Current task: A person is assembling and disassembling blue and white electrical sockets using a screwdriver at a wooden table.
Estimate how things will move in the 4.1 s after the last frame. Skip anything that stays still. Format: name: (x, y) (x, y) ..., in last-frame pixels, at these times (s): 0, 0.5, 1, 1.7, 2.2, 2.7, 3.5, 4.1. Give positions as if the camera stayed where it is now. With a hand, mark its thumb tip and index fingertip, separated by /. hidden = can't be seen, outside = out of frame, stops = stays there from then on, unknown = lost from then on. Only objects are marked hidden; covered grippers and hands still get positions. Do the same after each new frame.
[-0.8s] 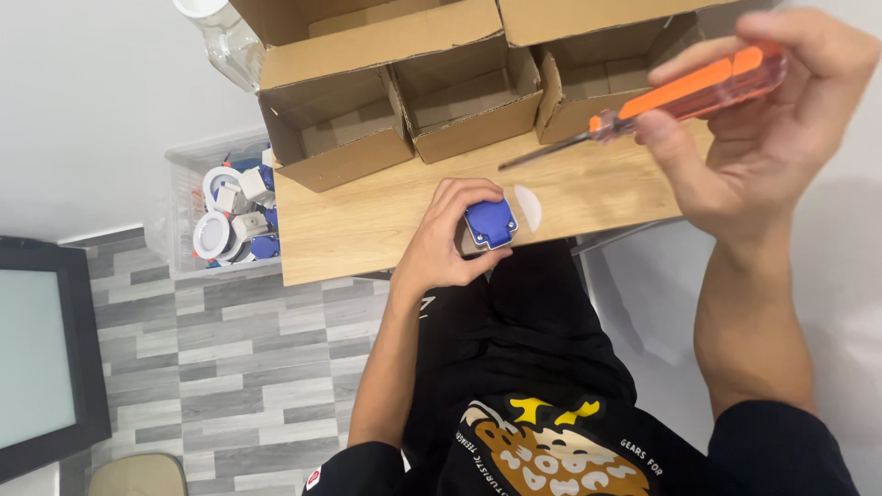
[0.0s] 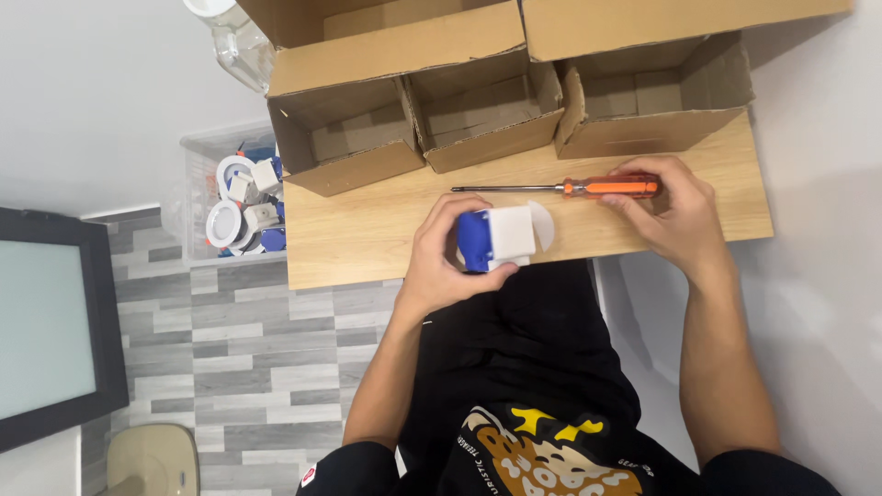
blue and white electrical socket: (496, 238) (499, 253) (534, 272) (529, 275) (519, 276) (528, 274) (520, 268) (438, 269)
left hand: (513, 269)/(490, 210) (463, 230)/(508, 231) (529, 298)/(541, 261) (537, 302)/(526, 252) (523, 303)/(521, 270) (507, 317)/(506, 231) (512, 306)/(503, 302) (454, 298)/(422, 225)
right hand: (608, 196)/(624, 170) (602, 195)/(615, 174) (573, 282)/(550, 223) (558, 306)/(547, 227) (529, 321)/(535, 251) (532, 306)/(527, 253) (526, 302)/(532, 233) (534, 318)/(533, 252)

